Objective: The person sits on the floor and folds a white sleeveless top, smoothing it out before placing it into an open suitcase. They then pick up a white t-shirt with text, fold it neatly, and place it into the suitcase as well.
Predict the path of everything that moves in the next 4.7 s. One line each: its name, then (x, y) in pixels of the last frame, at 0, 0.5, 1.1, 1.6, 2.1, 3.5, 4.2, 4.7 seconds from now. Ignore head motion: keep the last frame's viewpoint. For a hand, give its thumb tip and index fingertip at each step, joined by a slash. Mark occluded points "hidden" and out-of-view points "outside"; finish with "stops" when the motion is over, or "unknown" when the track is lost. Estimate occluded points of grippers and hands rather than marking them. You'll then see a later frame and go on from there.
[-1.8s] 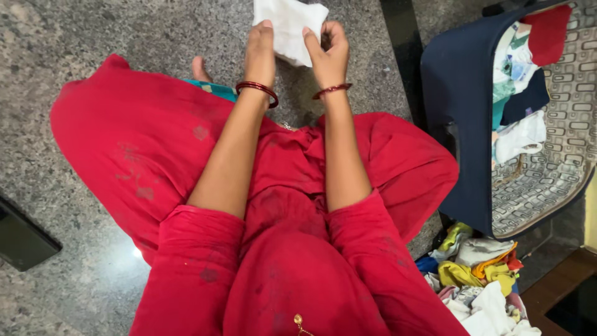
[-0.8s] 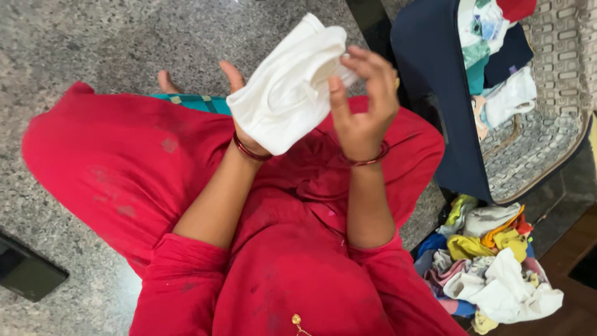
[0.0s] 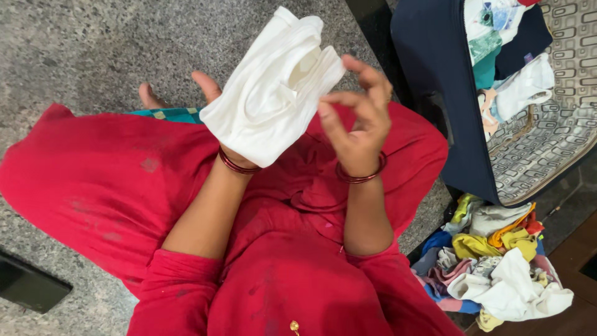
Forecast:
white sleeveless top: (272, 88) (259, 81) (272, 86) (255, 73) (274, 77) (290, 88) (318, 118) (312, 109)
left hand: (189, 73)/(283, 50) (175, 77)/(261, 49) (186, 77)/(270, 36) (173, 69)/(257, 31) (198, 78)/(279, 50) (203, 80)/(306, 47) (241, 83)/(342, 83) (240, 82)/(332, 76)
right hand: (320, 106)/(326, 100) (304, 133)/(315, 113) (322, 120)/(330, 120) (273, 151)/(283, 142) (258, 152)/(258, 132) (370, 131)/(421, 99) (371, 75)/(390, 52) (359, 87)/(380, 74)

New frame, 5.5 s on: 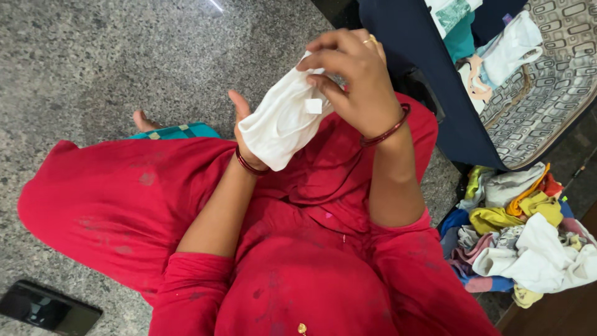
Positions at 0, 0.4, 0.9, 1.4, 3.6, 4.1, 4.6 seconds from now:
white sleeveless top: (287, 117) (290, 119) (303, 107) (313, 109) hidden (576, 75) (576, 75)
left hand: (225, 92)/(304, 81) (227, 90)/(309, 81) (231, 94)/(304, 69) (266, 109)/(308, 76) (385, 160)/(396, 148) (380, 150)/(389, 142) (371, 138)/(374, 131)
right hand: (312, 80)/(305, 67) (316, 69)/(316, 65) (293, 138)/(339, 86) (298, 141)/(328, 81) unknown

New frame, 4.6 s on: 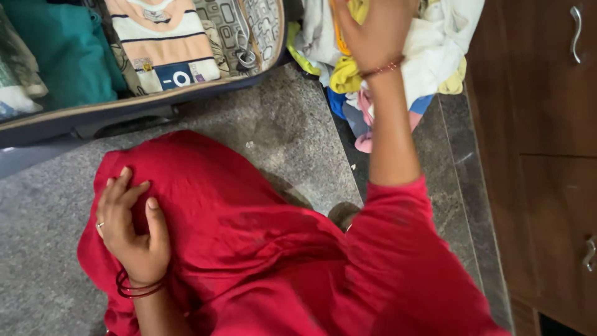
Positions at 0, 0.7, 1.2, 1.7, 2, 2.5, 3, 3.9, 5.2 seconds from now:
white t-shirt with text: (431, 51) (414, 56) (423, 139) hidden hidden outside (53, 324) outside outside
left hand: (154, 200)/(148, 189) (109, 253)/(72, 249) (56, 275)/(58, 280) (53, 288)/(39, 290) outside (60, 323)/(32, 321) outside (12, 331)/outside outside
right hand: (350, 13)/outside (462, 27)/(478, 18) (514, 45)/(510, 68) outside outside outside (65, 235)/(43, 239) (15, 273)/(1, 263) outside

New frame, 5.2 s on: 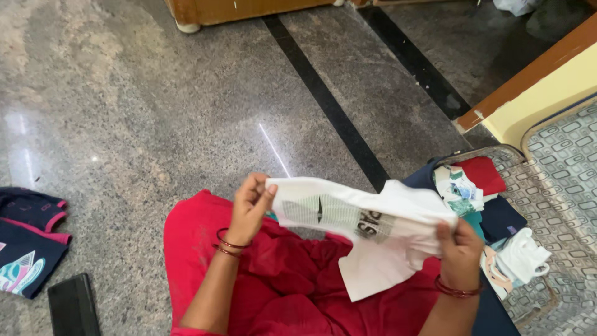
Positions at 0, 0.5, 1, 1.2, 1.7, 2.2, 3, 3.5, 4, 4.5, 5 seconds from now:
white t-shirt with text: (366, 224) (351, 226) (347, 198) (334, 199) (317, 168) (302, 201) stops
left hand: (273, 186)/(273, 185) (266, 170)/(266, 168) (263, 150)/(263, 152) (261, 153)/(258, 157) (248, 178)/(246, 174) (272, 217)/(270, 200) (284, 205)/(274, 182) (328, 211)/(326, 191) (302, 203)/(298, 187) (277, 190)/(271, 175) (287, 204)/(287, 186)
right hand: (444, 223)/(440, 217) (435, 213)/(440, 212) (448, 210)/(449, 200) (417, 189)/(417, 178) (399, 205)/(399, 198) (331, 230)/(329, 217) (336, 206)/(343, 189) (346, 210)/(355, 196) (345, 208)/(354, 195) (346, 209)/(355, 195) (282, 213)/(290, 193)

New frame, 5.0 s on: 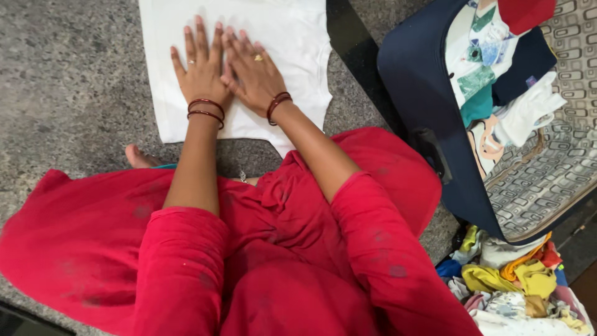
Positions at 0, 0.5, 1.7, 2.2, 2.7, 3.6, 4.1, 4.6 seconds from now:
left hand: (228, 57)/(219, 21) (230, 58)/(220, 20) (328, 106)/(334, 69) (334, 115)/(334, 78) (264, 62)/(258, 25) (278, 54)/(272, 25) (162, 23)/(138, 5) (241, 63)/(231, 34)
right hand: (224, 75)/(229, 35) (291, 35)/(318, 7) (324, 32)/(338, 33) unknown

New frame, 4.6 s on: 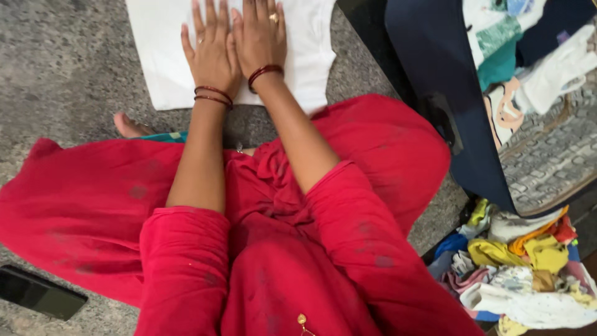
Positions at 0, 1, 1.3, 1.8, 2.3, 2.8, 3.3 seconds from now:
white t-shirt with text: (233, 47) (233, 47) (233, 47) (245, 63) (247, 66) (248, 61) (241, 49)
left hand: (229, 33)/outside (162, 53)/(148, 46) (163, 113)/(162, 90) (169, 101)/(178, 92) (172, 105)/(176, 94) (171, 82)/(167, 71) (151, 47)/(139, 40)
right hand: (233, 13)/outside (331, 38)/(326, 37) (349, 76)/(331, 70) (335, 76)/(325, 62) (335, 74)/(328, 75) (331, 57)/(331, 53) (326, 49)/(329, 45)

